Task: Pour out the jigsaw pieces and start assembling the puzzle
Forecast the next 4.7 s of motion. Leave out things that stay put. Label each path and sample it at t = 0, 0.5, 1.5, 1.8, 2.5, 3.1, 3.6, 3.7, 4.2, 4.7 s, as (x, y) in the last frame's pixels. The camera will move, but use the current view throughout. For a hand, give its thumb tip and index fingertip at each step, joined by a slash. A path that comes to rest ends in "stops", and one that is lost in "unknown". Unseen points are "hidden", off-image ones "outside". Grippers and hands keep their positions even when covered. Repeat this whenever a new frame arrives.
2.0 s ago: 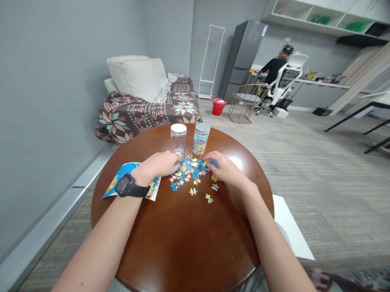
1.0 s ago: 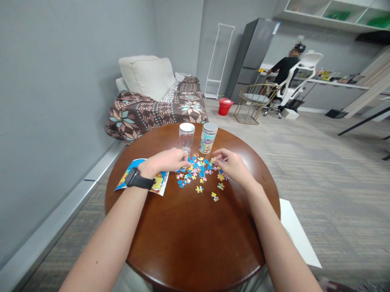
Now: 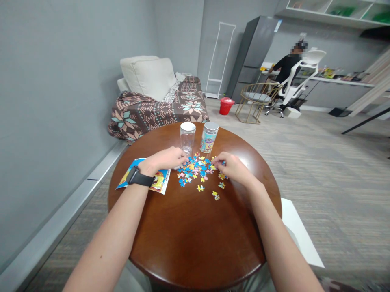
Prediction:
yellow and pink jigsaw piece: hidden hidden hidden hidden (209, 170) (203, 180) (205, 180) stops
left hand: (189, 160)/(182, 166) (180, 169)/(177, 167) (188, 169)/(182, 171) (187, 163)/(181, 166) stops
right hand: (219, 165)/(211, 165) (213, 165)/(208, 168) (230, 163)/(224, 164) (220, 165)/(216, 165) (215, 171)/(210, 172) (207, 181)/(203, 180) (210, 180)/(207, 180) (210, 181)/(209, 181) (217, 167)/(215, 166) (214, 167)/(216, 167)

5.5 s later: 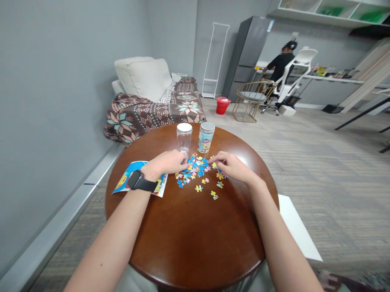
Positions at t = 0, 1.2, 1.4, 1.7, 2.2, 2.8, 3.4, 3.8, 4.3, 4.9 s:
yellow and white jigsaw piece: hidden hidden hidden hidden hidden hidden hidden hidden (214, 160) (208, 168)
left hand: (188, 165)/(182, 169) (189, 165)/(184, 169) (188, 165)/(183, 169) (189, 165)/(183, 169) (187, 164)/(181, 167) (186, 162)/(180, 165) (186, 163)/(180, 167) (186, 163)/(181, 167) (188, 164)/(182, 168) (200, 186)/(196, 182)
right hand: (218, 163)/(209, 165) (208, 182)/(210, 181) (209, 178)/(209, 180) (215, 164)/(212, 165) (226, 161)/(224, 162) (221, 158)/(217, 156) (219, 158)/(213, 156) (218, 161)/(217, 162) (218, 161)/(218, 163) (211, 168)/(209, 167)

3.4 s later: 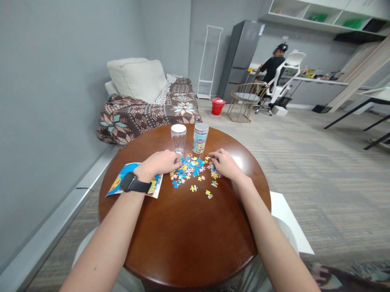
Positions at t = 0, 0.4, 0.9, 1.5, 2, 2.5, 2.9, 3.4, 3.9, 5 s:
yellow and white jigsaw piece: hidden hidden (209, 160) (203, 168) (200, 172) (200, 189) (198, 188) (198, 187) (199, 188) (199, 190)
left hand: (180, 164)/(175, 168) (181, 164)/(176, 168) (183, 164)/(177, 169) (195, 186)/(191, 182) (194, 187)/(191, 185) (193, 188)/(190, 185) (193, 188)/(190, 185) (193, 187)/(190, 184) (195, 186)/(190, 183) (188, 164)/(183, 167)
right hand: (213, 159)/(208, 156) (213, 161)/(212, 162) (212, 161)/(213, 163) (205, 168)/(203, 167) (202, 173)/(198, 171) (198, 187)/(197, 187) (197, 186)/(196, 184) (197, 189)/(198, 184) (194, 189)/(199, 185) (210, 158)/(213, 167)

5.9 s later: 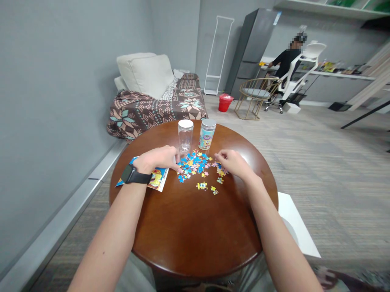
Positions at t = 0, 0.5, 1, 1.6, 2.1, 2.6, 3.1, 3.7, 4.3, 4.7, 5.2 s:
mostly yellow jigsaw piece: hidden hidden (205, 161) (207, 165) (207, 170) (207, 174) (205, 180) (204, 187) stops
left hand: (182, 172)/(177, 166) (195, 165)/(188, 166) (203, 154)/(194, 163) (204, 172)/(199, 177) (200, 181)/(196, 179) (205, 188)/(195, 183) (202, 181)/(193, 178) stops
right hand: (216, 155)/(219, 164) (209, 158)/(211, 164) (203, 162)/(204, 165) (206, 163)/(206, 166) (210, 169)/(209, 171) (209, 172)/(207, 174) (209, 180)/(207, 182) (204, 184)/(204, 185) (202, 190)/(208, 183) stops

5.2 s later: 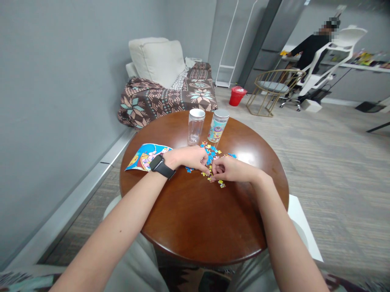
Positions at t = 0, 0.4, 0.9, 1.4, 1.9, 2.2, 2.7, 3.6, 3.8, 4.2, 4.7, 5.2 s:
yellow and gray jigsaw piece: (222, 184) (222, 184) (222, 184) (222, 184) (222, 184) (221, 181) (219, 178) (217, 173) stops
left hand: (209, 174)/(200, 169) (209, 173)/(200, 169) (209, 173)/(200, 169) (211, 173)/(201, 170) (210, 173)/(204, 170) (208, 173)/(203, 171) (209, 177)/(205, 173) (206, 158)/(197, 160) (198, 152)/(192, 155) (194, 149)/(189, 151) (197, 153)/(191, 152) (199, 156)/(192, 157)
right hand: (211, 181)/(217, 178) (211, 181)/(217, 178) (210, 181)/(217, 178) (214, 164)/(220, 165) (216, 173)/(223, 174) (219, 183)/(220, 176) (219, 184)/(219, 176) (236, 151)/(232, 153) (239, 155)/(235, 157) (236, 156)/(232, 158) (230, 156)/(222, 159) (210, 166)/(209, 160)

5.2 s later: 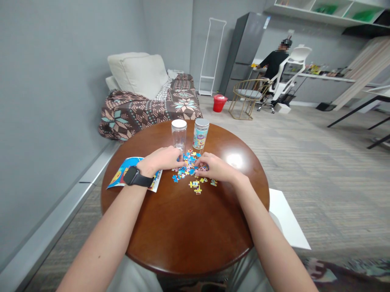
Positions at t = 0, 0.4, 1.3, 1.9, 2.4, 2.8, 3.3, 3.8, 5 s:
left hand: (185, 165)/(179, 167) (183, 162)/(179, 163) (181, 173)/(180, 172) (180, 175)/(179, 174) (184, 169)/(176, 169) (179, 163)/(174, 166) stops
right hand: (196, 174)/(196, 168) (207, 162)/(202, 162) (203, 159)/(195, 159) (198, 158)/(195, 153) (212, 144)/(211, 154) (206, 155)/(212, 167) (215, 168)/(214, 166) (218, 169)/(213, 165) (213, 165)/(212, 163)

